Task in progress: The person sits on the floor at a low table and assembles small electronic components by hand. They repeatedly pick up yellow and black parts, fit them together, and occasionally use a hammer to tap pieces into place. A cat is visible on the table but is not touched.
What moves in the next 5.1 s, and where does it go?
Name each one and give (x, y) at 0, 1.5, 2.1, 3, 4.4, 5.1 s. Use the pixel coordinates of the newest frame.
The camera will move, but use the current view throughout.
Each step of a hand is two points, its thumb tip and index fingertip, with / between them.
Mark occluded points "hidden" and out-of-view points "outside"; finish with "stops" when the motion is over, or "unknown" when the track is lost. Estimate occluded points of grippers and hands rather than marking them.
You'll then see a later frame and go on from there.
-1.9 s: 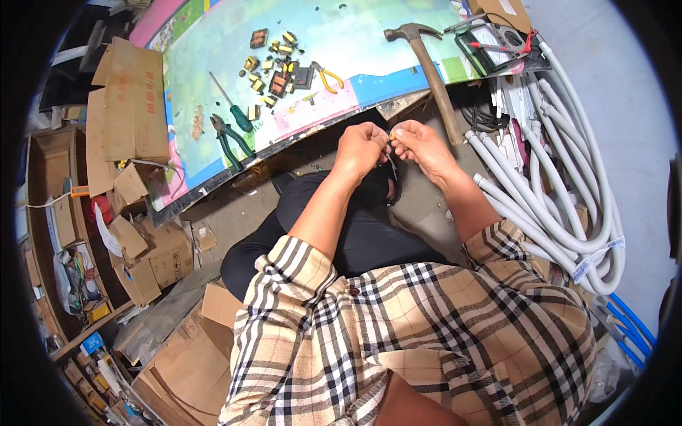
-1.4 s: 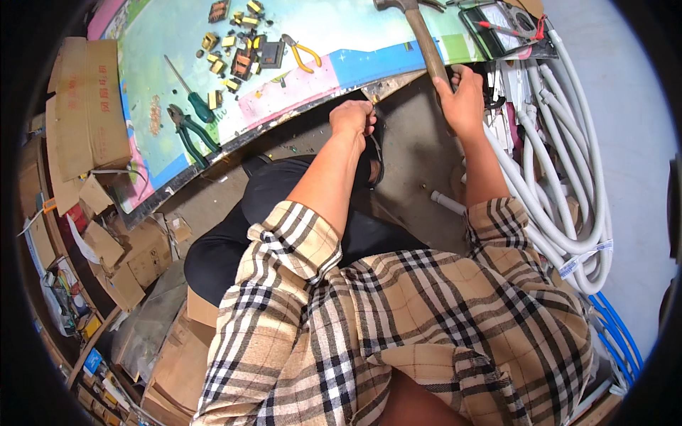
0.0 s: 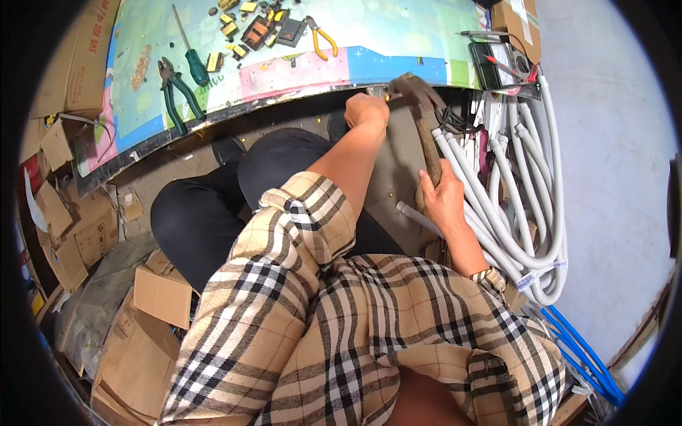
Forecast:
claw hammer with wooden handle: (427, 134) (460, 111) (463, 113) (424, 60) (489, 71) (489, 71)
small yellow and black transformer coil: (373, 95) (374, 95) (373, 94) (360, 60) (302, 7) (298, 9)
left hand: (375, 101)/(375, 104) (372, 101)/(372, 103) (369, 98)/(371, 104) (335, 46)/(336, 49) (295, 20)/(284, 27) (279, 3)/(293, 10)
right hand: (422, 172)/(433, 169) (436, 159)/(445, 161) (430, 156)/(437, 159) (405, 70)/(408, 88) (319, 6)/(320, 12) (317, 7)/(307, 8)

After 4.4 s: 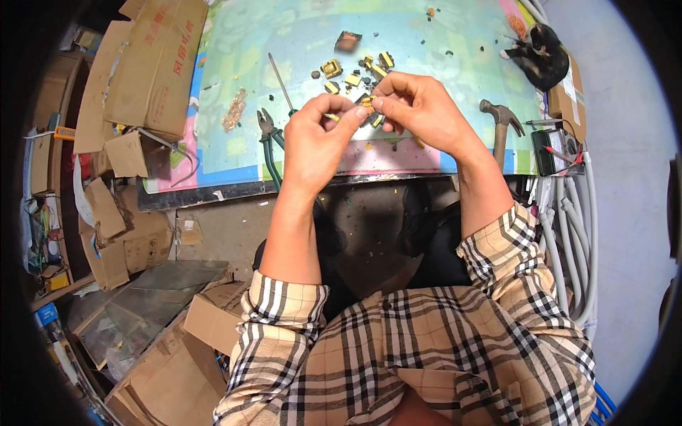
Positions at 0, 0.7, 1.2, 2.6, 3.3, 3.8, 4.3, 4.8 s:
small yellow and black transformer coil: (367, 103) (364, 106) (364, 99) (374, 95) (385, 92) (374, 101) (366, 103) (368, 102)
left hand: (362, 113)/(354, 117) (351, 100)/(361, 106) (361, 100)/(356, 101) (360, 103)/(362, 108) (365, 109)/(363, 112) (368, 101)/(370, 108) (360, 110)/(360, 118) (357, 108)/(359, 118)
right hand: (377, 104)/(378, 107) (376, 106)/(369, 105) (376, 103)/(369, 103) (378, 85)/(372, 90) (390, 72)/(382, 80) (374, 86)/(367, 90) (377, 86)/(368, 87) (373, 98)/(364, 99)

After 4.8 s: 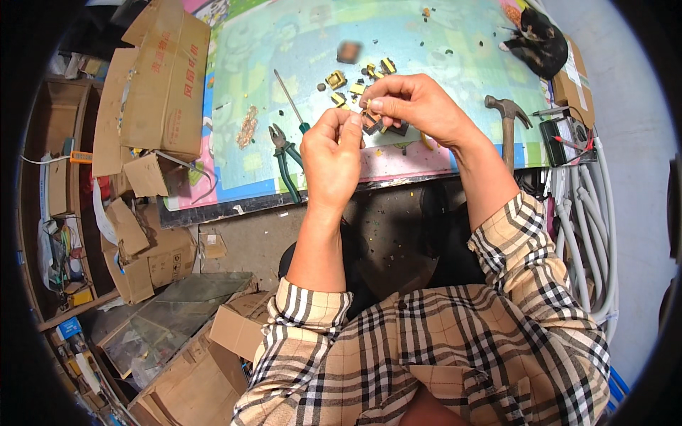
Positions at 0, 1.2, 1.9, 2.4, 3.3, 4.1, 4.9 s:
small yellow and black transformer coil: (368, 108) (358, 110) (353, 114) (356, 110) (367, 121) (369, 136) (354, 130)
left hand: (358, 115)/(361, 124) (347, 114)/(344, 115) (343, 111)/(347, 116) (355, 116)/(352, 114) (368, 129)/(370, 129) (372, 143)/(371, 146) (362, 135)/(351, 140)
right hand: (372, 103)/(364, 105) (369, 106)/(361, 101) (372, 95)/(371, 92) (363, 102)/(364, 100) (365, 110)/(366, 114) (369, 129)/(369, 128) (362, 128)/(367, 123)

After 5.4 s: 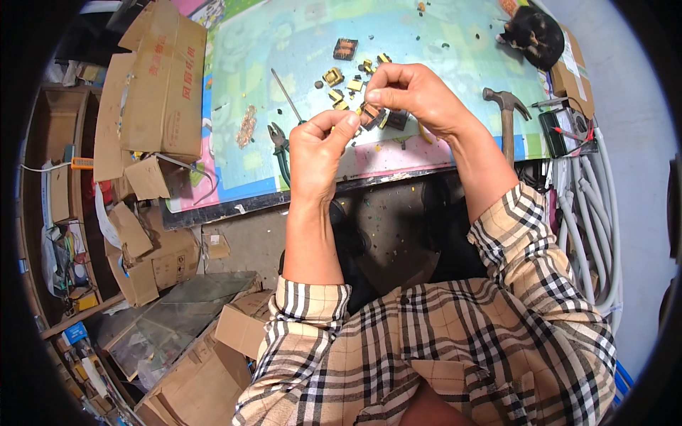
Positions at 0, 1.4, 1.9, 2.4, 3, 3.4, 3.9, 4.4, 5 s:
small yellow and black transformer coil: (362, 108) (374, 116) (374, 109) (367, 115) (366, 116) (364, 113) (370, 113) (362, 115) (361, 116)
left hand: (360, 117)/(361, 119) (374, 127)/(370, 125) (364, 118)/(360, 117) (360, 126)/(357, 123) (360, 123)/(361, 119) (352, 117)/(353, 113) (357, 116)/(356, 110) (354, 116)/(357, 120) (358, 122)/(353, 123)
right hand: (368, 99)/(370, 100) (374, 109)/(380, 109) (386, 100)/(389, 100) (378, 104)/(369, 97) (371, 113)/(370, 110) (369, 108)/(374, 115) (371, 101)/(379, 119) (366, 107)/(369, 112) (367, 108)/(369, 109)

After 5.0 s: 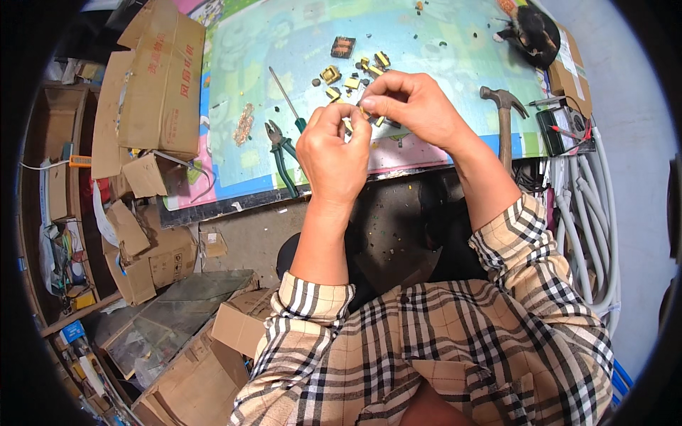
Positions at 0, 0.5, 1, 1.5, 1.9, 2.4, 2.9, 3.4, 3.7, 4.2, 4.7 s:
small yellow and black transformer coil: (361, 110) (362, 113) (358, 111) (364, 108) (360, 101) (367, 110) (366, 110) (362, 114) (352, 115) (345, 113) (346, 115)
left hand: (358, 116)/(353, 117) (346, 106)/(350, 110) (302, 95)/(341, 94) (361, 111)/(362, 106) (353, 109)/(361, 115) (357, 113)/(365, 126) (354, 114)/(361, 125) (358, 111)/(371, 122) (341, 108)/(361, 107) (344, 115)/(340, 110) (340, 116)/(338, 108)
right hand: (368, 102)/(369, 103) (367, 110)/(364, 109) (362, 109)/(361, 107) (366, 97)/(365, 100) (364, 90)/(370, 95) (364, 94)/(372, 105) (377, 102)/(386, 109) (384, 80)/(390, 86) (385, 77)/(392, 82) (382, 86)/(384, 74) (360, 115)/(364, 108)

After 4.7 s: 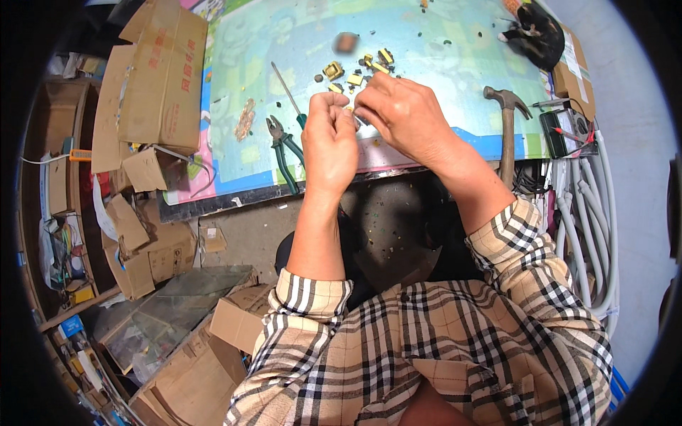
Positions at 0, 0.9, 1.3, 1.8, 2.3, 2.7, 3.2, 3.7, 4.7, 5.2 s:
small yellow and black transformer coil: (351, 111) (353, 106) (362, 101) (360, 102) (362, 105) (359, 103) (361, 107) (356, 113) (367, 106) (364, 109)
left hand: (344, 111)/(342, 103) (345, 99)/(335, 93) (348, 105)/(350, 97) (348, 109)/(353, 104) (345, 111)/(350, 116) (348, 111)/(345, 100) (345, 105)/(342, 111) (334, 102)/(340, 113) (358, 116)/(355, 111) (359, 114)/(361, 117)
right hand: (364, 111)/(369, 104) (360, 104)/(363, 111) (373, 90)/(372, 94) (373, 93)/(374, 93) (375, 92)/(381, 102) (371, 95)/(377, 107) (370, 97)/(381, 114) (365, 111)/(378, 120) (378, 103)/(378, 112) (375, 102)/(377, 100)

